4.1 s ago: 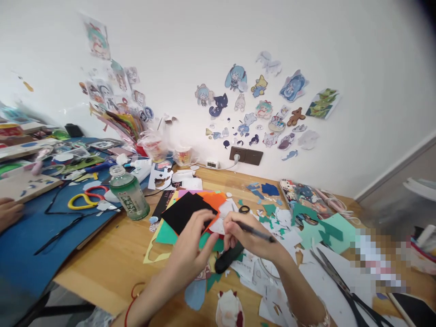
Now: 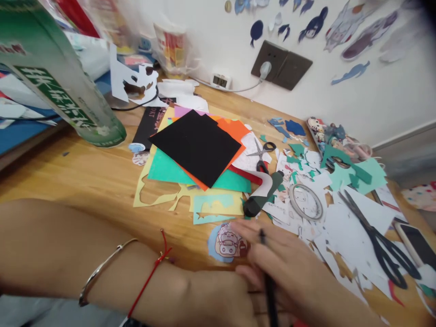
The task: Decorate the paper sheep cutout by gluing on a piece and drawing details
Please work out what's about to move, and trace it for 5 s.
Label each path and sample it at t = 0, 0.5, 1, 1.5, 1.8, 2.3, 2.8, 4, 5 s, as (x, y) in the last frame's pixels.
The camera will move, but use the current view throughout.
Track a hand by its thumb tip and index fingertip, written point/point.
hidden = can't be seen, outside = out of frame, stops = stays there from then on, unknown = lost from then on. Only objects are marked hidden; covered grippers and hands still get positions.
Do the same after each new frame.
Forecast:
black pen: (269, 286) (343, 243) (330, 220) (321, 204) (314, 215) (307, 226) (304, 226) (301, 228) (299, 228)
left hand: (266, 326)/outside (267, 315)/(285, 295) (264, 311)/(288, 297) (259, 303)/(281, 288) (260, 308)/(282, 293) (263, 317)/(281, 296) stops
right hand: (252, 261)/(245, 258) (338, 232)/(294, 241) unknown

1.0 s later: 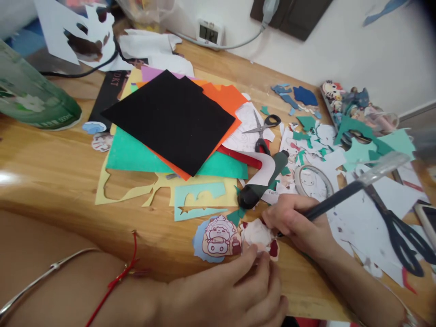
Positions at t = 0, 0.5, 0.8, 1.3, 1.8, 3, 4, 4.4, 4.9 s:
black pen: (358, 219) (342, 194) (332, 209) (319, 223) (315, 223) (310, 224) (308, 224) stops
left hand: (258, 318)/(288, 298) (253, 313)/(281, 289) (254, 316)/(281, 293) stops

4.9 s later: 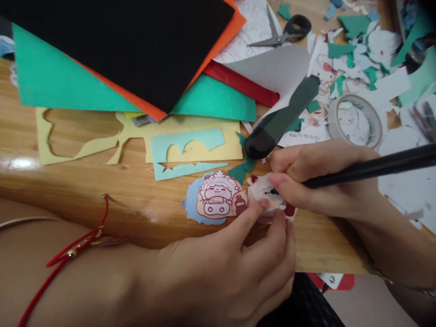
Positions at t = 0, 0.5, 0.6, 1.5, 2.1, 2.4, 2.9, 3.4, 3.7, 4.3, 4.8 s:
black pen: (360, 170) (358, 170) (357, 170) (352, 172) (374, 165) (379, 168) (367, 171) (363, 173) (363, 173) (364, 169) (360, 173)
right hand: (267, 183)/(314, 197) (267, 182)/(309, 197) (268, 180)/(310, 197) (267, 180)/(304, 201) (280, 173)/(325, 196) (277, 176)/(321, 196) (273, 177)/(311, 196) (270, 176)/(296, 203) (271, 178)/(297, 203) (278, 176)/(322, 193) (279, 176)/(325, 192)

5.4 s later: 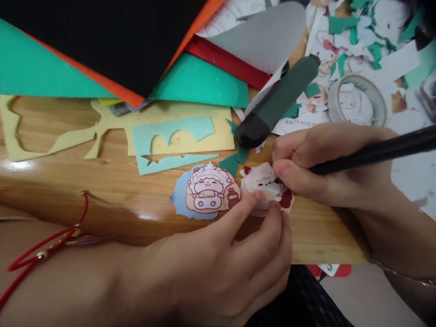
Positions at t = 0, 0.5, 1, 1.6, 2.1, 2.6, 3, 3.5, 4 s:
black pen: (361, 157) (358, 158) (358, 157) (367, 150) (355, 172) (351, 174) (349, 173) (346, 171) (424, 116)
right hand: (272, 165)/(321, 180) (272, 164)/(320, 180) (269, 166)/(313, 181) (282, 159)/(332, 177) (266, 170)/(308, 195) (264, 170)/(298, 191) (265, 169)/(307, 193) (270, 165)/(309, 190) (392, 82)/(431, 113)

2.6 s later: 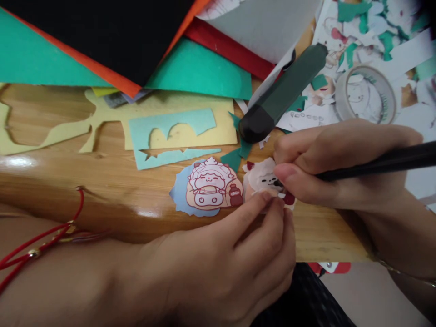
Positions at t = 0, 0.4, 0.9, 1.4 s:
left hand: (263, 273)/(294, 245) (262, 274)/(295, 245) (262, 273)/(295, 246) (271, 279)/(298, 245)
right hand: (269, 165)/(304, 188) (270, 164)/(314, 190) (275, 159)/(316, 186) unknown

